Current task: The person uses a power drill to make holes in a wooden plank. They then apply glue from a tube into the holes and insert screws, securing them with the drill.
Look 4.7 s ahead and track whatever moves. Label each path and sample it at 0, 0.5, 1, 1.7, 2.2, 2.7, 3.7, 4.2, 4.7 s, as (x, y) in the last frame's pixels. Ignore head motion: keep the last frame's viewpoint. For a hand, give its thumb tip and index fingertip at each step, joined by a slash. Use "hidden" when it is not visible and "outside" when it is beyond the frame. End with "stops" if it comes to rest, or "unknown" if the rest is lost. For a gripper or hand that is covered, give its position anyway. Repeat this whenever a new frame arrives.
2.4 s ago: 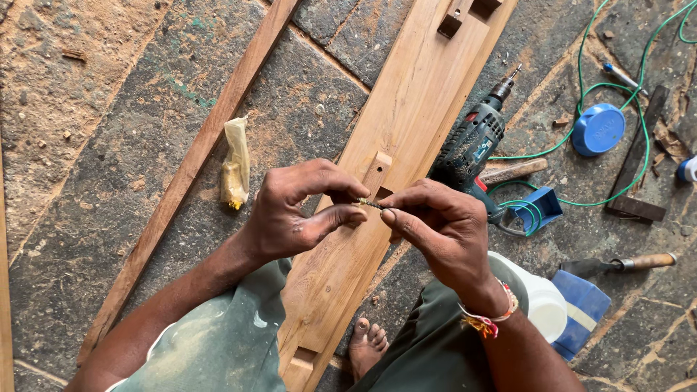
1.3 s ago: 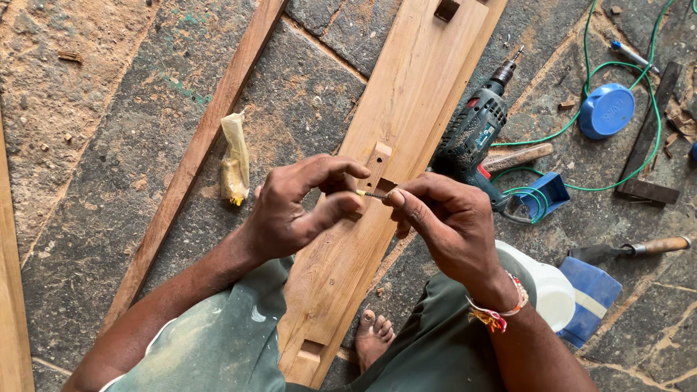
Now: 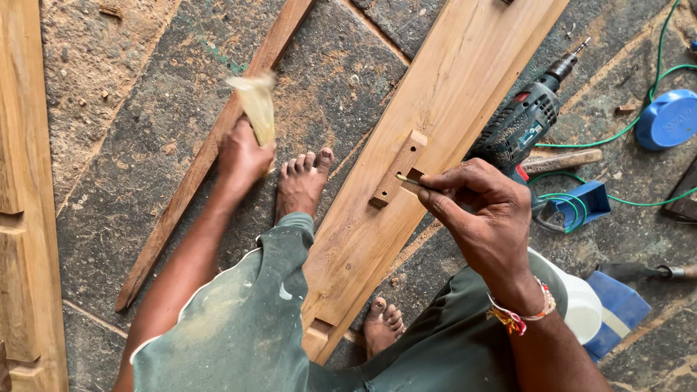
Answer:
small dark screw: (408, 180) (383, 177) (388, 179) (393, 183) (396, 184) (398, 178) (420, 175) (399, 175) (402, 178)
plastic pouch of yellow paste: (257, 107) (324, 115) (312, 109) (318, 111) (318, 108) (322, 108) (287, 82) (295, 82) (316, 111)
left hand: (273, 140)/(262, 129) (333, 134)/(352, 125) (337, 140)/(353, 118) (342, 144)/(360, 120) (344, 143)/(363, 118) (346, 144)/(363, 117) (312, 107)/(291, 96) (313, 107)/(301, 104) (381, 164)/(381, 158)
right hand: (423, 193)/(427, 181) (395, 196)/(397, 177) (394, 201)/(393, 184) (412, 201)/(437, 188) (415, 199)/(442, 192) (415, 195)/(445, 188) (426, 174)/(427, 166) (412, 177)/(414, 175) (493, 182)/(531, 168)

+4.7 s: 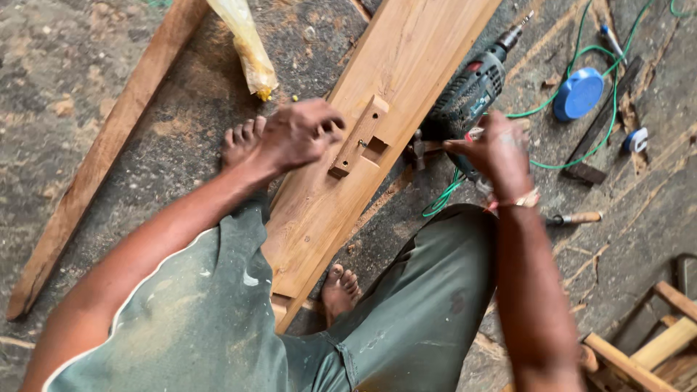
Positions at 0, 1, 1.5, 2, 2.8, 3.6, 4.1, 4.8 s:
teal corded power drill: (470, 93) (515, 231) (430, 233) (436, 226) (419, 227) (432, 193) (431, 188) (430, 184)
left hand: (339, 131)/(338, 124) (383, 210)/(363, 188) (403, 199)/(399, 210) (408, 186)/(404, 208) (385, 193)/(388, 199) (422, 228)/(386, 175) (422, 213)/(384, 171) (414, 204)/(377, 169)
right hand: (442, 149)/(475, 136) (487, 352)/(505, 316) (420, 329)/(433, 315) (421, 317)/(432, 312) (411, 312)/(425, 311) (408, 308)/(432, 300) (411, 306)/(434, 296) (420, 291)/(439, 276)

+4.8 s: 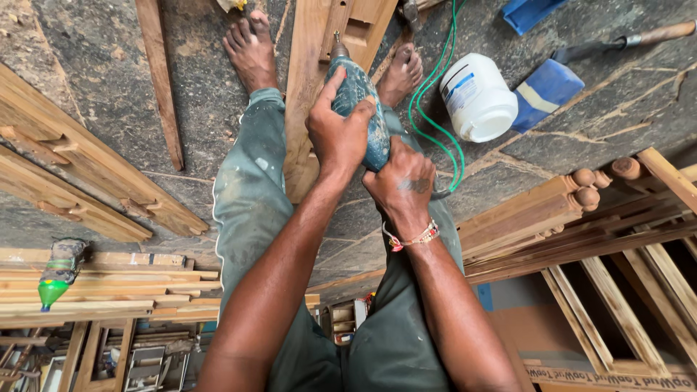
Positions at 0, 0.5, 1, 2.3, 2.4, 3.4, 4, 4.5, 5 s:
teal corded power drill: (357, 107) (353, 103) (353, 102) (356, 101) (355, 102) (346, 120) (345, 115) (380, 118) (351, 111)
left hand: (367, 104)/(340, 71) (359, 98)/(334, 68) (365, 100)/(338, 67) (368, 99)/(347, 66) (368, 100)/(347, 68) (357, 130)/(338, 96) (353, 128)/(335, 94) (379, 133)/(370, 108) (361, 134)/(351, 115)
right hand: (374, 166)/(388, 155) (365, 166)/(384, 149) (367, 159)/(390, 134) (368, 164)/(380, 155) (367, 164)/(380, 156) (356, 178)/(369, 173) (357, 176)/(364, 162) (371, 171)/(389, 162) (351, 170)/(372, 157)

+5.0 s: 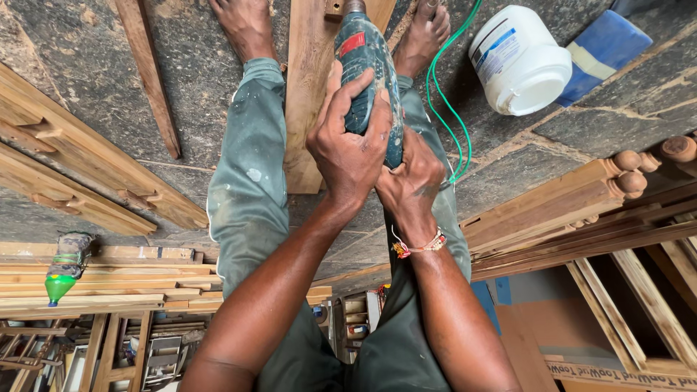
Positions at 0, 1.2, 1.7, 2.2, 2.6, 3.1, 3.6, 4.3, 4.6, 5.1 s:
teal corded power drill: (367, 71) (365, 113) stops
left hand: (379, 99)/(367, 75) (337, 85)/(333, 78) (340, 88)/(332, 82) (343, 87)/(333, 83) (343, 88)/(332, 82) (347, 87)/(335, 83) (346, 88)/(336, 82) (347, 86)/(335, 82) (345, 86)/(335, 82) (353, 90)/(341, 91)
right hand: (367, 148)/(392, 132) (373, 166)/(380, 151) (366, 168)/(379, 159) (367, 169)/(380, 160) (368, 169)/(381, 159) (370, 169)/(383, 160) (368, 171)/(383, 162) (369, 169)/(383, 160) (368, 168)/(382, 159) (368, 169)/(383, 154)

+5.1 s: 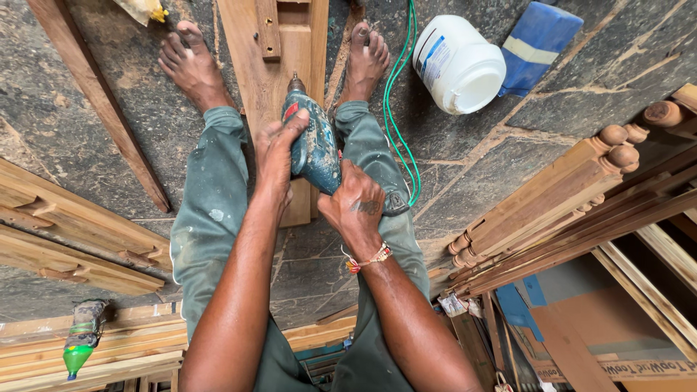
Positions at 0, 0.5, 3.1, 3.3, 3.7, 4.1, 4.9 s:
teal corded power drill: (313, 142) (307, 141) hidden (360, 16) hidden hidden hidden
blue taped box of screws: (536, 49) (536, 49) hidden hidden (501, 188) (485, 209) (457, 206)
right hand: (330, 189)/(342, 172) (322, 208)/(338, 166) unknown

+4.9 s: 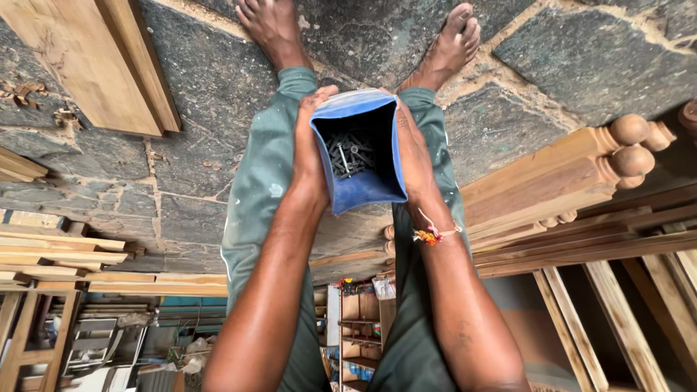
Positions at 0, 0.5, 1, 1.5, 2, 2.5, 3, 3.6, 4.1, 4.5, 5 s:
blue taped box of screws: (358, 150) (378, 136) (378, 140) (370, 146) (385, 142) (385, 143) (379, 145) (367, 142) (351, 128) (368, 141) (362, 139)
left hand: (311, 96)/(335, 89) (321, 96)/(336, 90) (318, 101)/(330, 85) (318, 99)/(337, 85) (326, 102)/(336, 87) (324, 104)/(336, 88) (319, 104)/(332, 86) (313, 102)/(335, 95) (311, 102)/(352, 103) (325, 106)/(337, 85) (317, 108)/(319, 79)
right hand: (399, 104)/(377, 95) (402, 111)/(379, 111) (377, 129)/(380, 104) (386, 103)/(378, 75) (383, 125)/(381, 93) (383, 122)/(378, 90) (378, 121)/(372, 88) (375, 117)/(373, 82) (387, 103)/(377, 88) (404, 90)/(400, 71) unknown

